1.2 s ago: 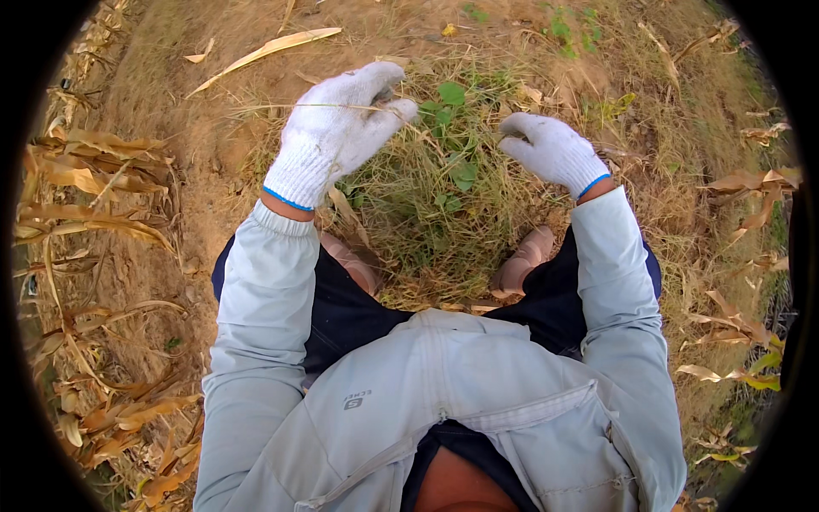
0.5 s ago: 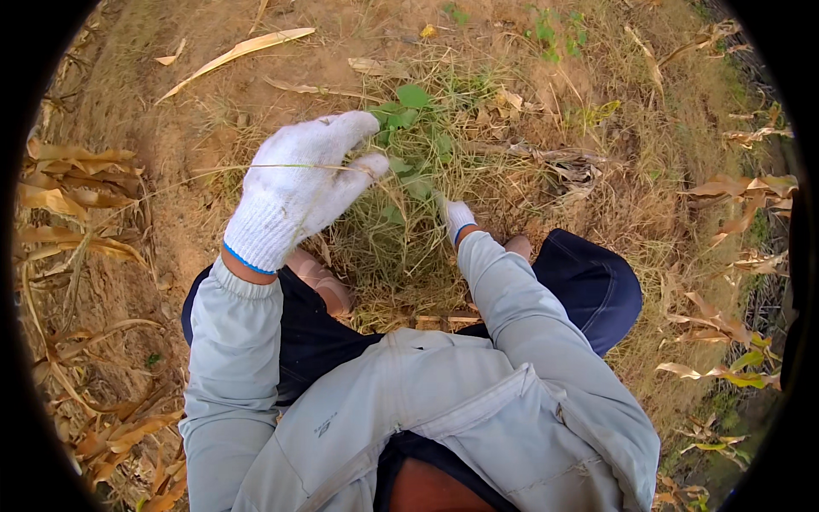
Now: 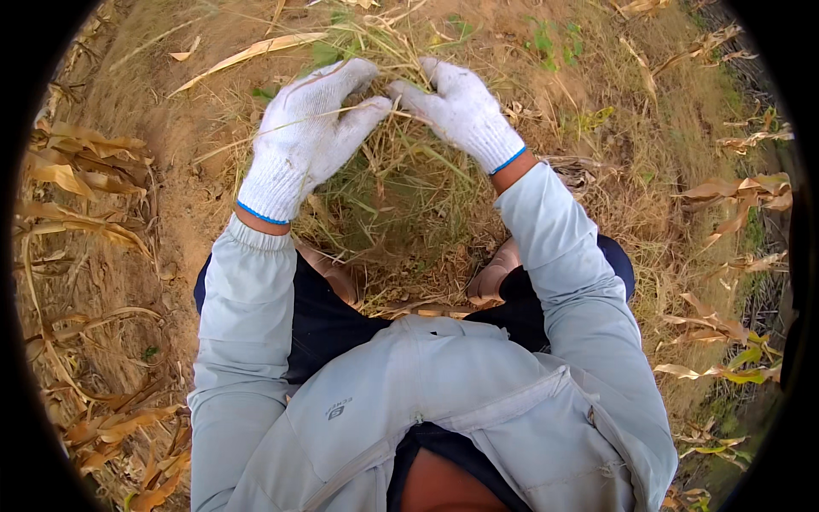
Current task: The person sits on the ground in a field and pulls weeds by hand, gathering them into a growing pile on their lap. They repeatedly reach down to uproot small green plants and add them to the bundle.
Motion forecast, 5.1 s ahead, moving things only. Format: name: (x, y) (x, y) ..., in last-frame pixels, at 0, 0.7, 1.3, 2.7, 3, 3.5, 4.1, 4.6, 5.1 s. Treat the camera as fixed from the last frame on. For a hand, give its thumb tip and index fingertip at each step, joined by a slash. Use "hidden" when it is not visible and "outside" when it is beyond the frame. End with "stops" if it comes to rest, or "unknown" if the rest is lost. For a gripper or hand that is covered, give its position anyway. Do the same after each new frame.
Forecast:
bundle of grass and leafy weeds: (390, 122) (429, 121) (488, 139) (524, 121) (555, 113) (537, 112) (509, 143) (431, 126) (383, 94)
left hand: (380, 105)/(367, 70) (383, 72)/(372, 56) (437, 142)/(423, 114) (447, 153)/(438, 125) (441, 136)/(431, 96) (382, 158)/(369, 121) (490, 197)/(478, 151) (381, 69)/(397, 74) (126, 93)/(145, 110)
right hand: (394, 90)/(414, 69) (471, 113)/(484, 94) (475, 123)/(484, 96) (522, 87)/(527, 71) (559, 75)/(568, 61) (632, 99)/(628, 101) (504, 91)/(493, 73) (412, 212)/(417, 146) (542, 85)/(549, 85)

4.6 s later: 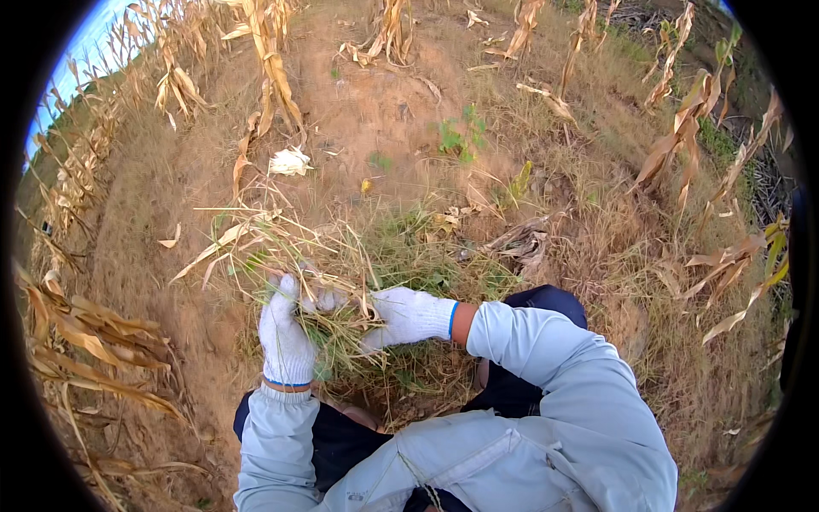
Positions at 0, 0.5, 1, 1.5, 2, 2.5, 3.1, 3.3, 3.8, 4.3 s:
bundle of grass and leafy weeds: (330, 294) (299, 282) (289, 297) (279, 300) (311, 249) (321, 270) (359, 324) (347, 367) (338, 411) (341, 403)
left hand: (284, 273)/(301, 267) (142, 299)/(160, 312) (208, 270)/(232, 280) (176, 264)/(199, 256) (204, 270)/(210, 266) (161, 298)/(170, 296) (309, 347)/(284, 307) (320, 344)/(287, 300) (400, 397)/(395, 375) (270, 414)/(245, 387)
right hand: (364, 348)/(356, 297) (420, 206)/(431, 199) (387, 295)/(381, 240) (351, 324)/(358, 305) (470, 146)/(471, 133) (503, 157)/(512, 149) (427, 228)/(435, 224) (382, 314)/(384, 301) (327, 383)/(323, 385) (410, 302)/(411, 282)

